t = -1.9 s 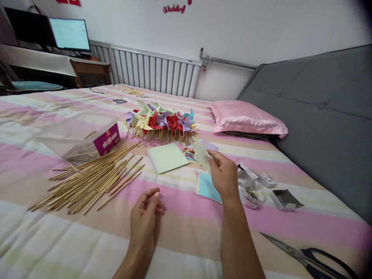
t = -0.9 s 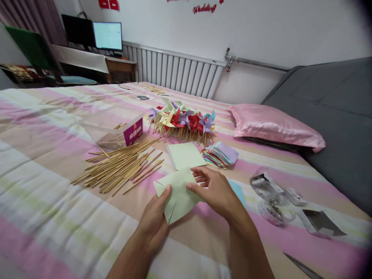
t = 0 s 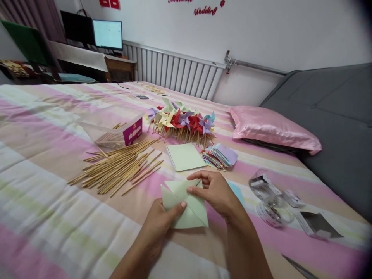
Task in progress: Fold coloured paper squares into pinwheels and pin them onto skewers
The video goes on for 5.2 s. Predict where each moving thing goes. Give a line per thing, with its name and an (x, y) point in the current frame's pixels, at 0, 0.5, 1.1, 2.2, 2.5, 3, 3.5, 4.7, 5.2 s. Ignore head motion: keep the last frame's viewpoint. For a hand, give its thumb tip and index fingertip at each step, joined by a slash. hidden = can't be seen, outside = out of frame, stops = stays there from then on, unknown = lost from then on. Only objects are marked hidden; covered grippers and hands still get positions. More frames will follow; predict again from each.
light green paper square (pinwheel): (185, 204) (185, 189) (172, 185) (179, 170) (176, 182) (178, 199) stops
left hand: (191, 201)/(192, 195) (178, 189)/(181, 189) (171, 185)/(175, 178) (165, 185)/(158, 175) (151, 180)/(170, 180) (172, 189)/(179, 186) (173, 189)/(179, 192) (178, 196)/(181, 193) (181, 197)/(183, 199)
right hand: (188, 189)/(187, 180) (197, 175)/(197, 174) (191, 176)/(192, 176) (197, 170)/(195, 168) (196, 178)/(192, 177) (196, 189)/(189, 188) (190, 199)/(189, 200) (184, 198)/(188, 201) (184, 196)/(189, 199)

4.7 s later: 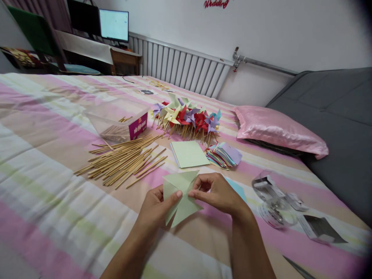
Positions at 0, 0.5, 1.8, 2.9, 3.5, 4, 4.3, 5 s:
light green paper square (pinwheel): (182, 196) (182, 195) (175, 189) (180, 191) (180, 191) (174, 189) (169, 185) (167, 184)
left hand: (184, 191)/(185, 189) (187, 193)/(187, 195) (178, 185)/(178, 186) (187, 192)/(185, 186) (185, 191)/(183, 188) (177, 185)/(177, 184) (170, 183)/(171, 181) (170, 183)/(170, 181)
right hand: (189, 194)/(193, 197) (189, 192)/(194, 195) (184, 186)/(186, 167) (186, 188)/(187, 183) (184, 188)/(185, 183) (185, 187)/(187, 170) (198, 178)/(197, 173) (186, 201)/(176, 197)

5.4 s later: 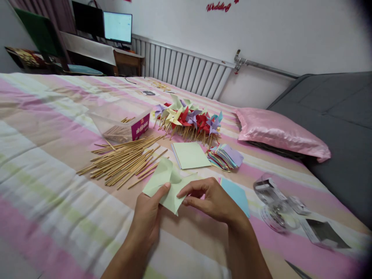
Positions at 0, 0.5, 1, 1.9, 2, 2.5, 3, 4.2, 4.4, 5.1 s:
light green paper square (pinwheel): (170, 185) (167, 185) (167, 184) (168, 184) (168, 184) (169, 184) (169, 184) (165, 183) (167, 184) (183, 192)
left hand: (172, 184)/(172, 181) (173, 187)/(174, 183) (173, 187)/(172, 184) (172, 183)/(173, 182) (173, 184)/(173, 184) (177, 183)/(174, 185) (177, 184)/(174, 184) (170, 183)/(164, 172) (172, 184)/(167, 173) (181, 187)/(183, 188)
right hand: (184, 202)/(177, 199) (177, 196)/(176, 199) (176, 190)/(176, 192) (176, 185)/(179, 190) (176, 186)/(179, 190) (177, 185)/(180, 191) (177, 186)/(180, 191) (171, 183)/(177, 171) (173, 180)/(176, 175) (188, 188)/(188, 173)

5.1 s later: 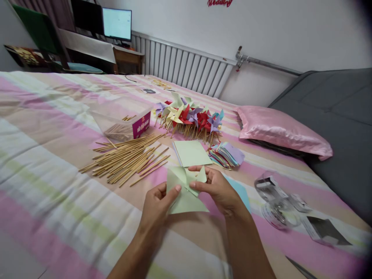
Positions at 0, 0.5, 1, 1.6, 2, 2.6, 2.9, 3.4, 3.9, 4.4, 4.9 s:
light green paper square (pinwheel): (185, 189) (184, 195) (184, 196) (167, 186) (166, 185) (163, 183) (164, 182) (166, 182) (166, 182) (165, 181) (168, 182)
left hand: (183, 185)/(185, 185) (189, 196)/(185, 197) (187, 195)/(185, 197) (173, 183)/(169, 180) (169, 180)/(168, 174) (170, 182)/(168, 178) (171, 181)/(167, 171) (172, 180)/(172, 178) (172, 181)/(171, 181) (169, 180)/(165, 173) (173, 183)/(171, 180)
right hand: (190, 185)/(189, 170) (186, 190)/(185, 174) (184, 190)/(185, 173) (186, 210)/(176, 200) (178, 202)/(170, 199) (171, 186)/(171, 189) (172, 183)/(173, 184) (175, 180)/(177, 184) (174, 182)/(177, 186) (172, 183)/(182, 167) (170, 181)/(172, 182)

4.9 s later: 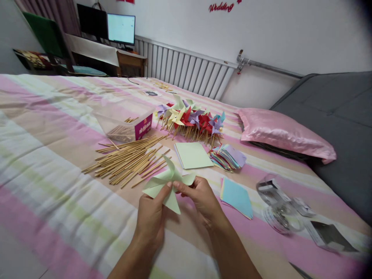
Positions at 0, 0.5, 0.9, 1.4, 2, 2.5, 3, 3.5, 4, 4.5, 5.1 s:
light green paper square (pinwheel): (170, 183) (181, 183) (188, 195) (185, 196) (168, 187) (165, 185) (163, 182) (162, 182) (166, 180) stops
left hand: (175, 184)/(172, 181) (178, 184)/(180, 184) (188, 193)/(187, 192) (190, 196)/(186, 199) (169, 181)/(167, 180) (166, 179)/(161, 185) (167, 182)/(159, 187) (169, 182)/(160, 185) (170, 182)/(166, 185) (173, 183)/(172, 186) (172, 182)/(171, 184)
right hand: (172, 182)/(174, 184) (183, 180)/(183, 183) (191, 193)/(193, 195) (184, 198)/(187, 198) (188, 194)/(186, 187) (176, 207)/(163, 201) (166, 198)/(163, 200) (166, 191)/(167, 192) (172, 186)/(172, 188) stops

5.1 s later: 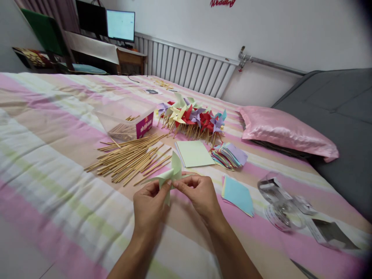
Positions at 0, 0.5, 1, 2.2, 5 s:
light green paper square (pinwheel): (171, 177) (165, 174) (166, 172) (171, 175) (171, 177)
left hand: (174, 180)/(173, 182) (169, 176)/(164, 175) (168, 176)/(163, 174) (171, 175)/(170, 177) (174, 179)/(170, 177)
right hand: (174, 182)/(174, 185) (189, 167)/(194, 166) (251, 172)/(247, 167) (253, 195)/(258, 199) (255, 194)/(260, 196)

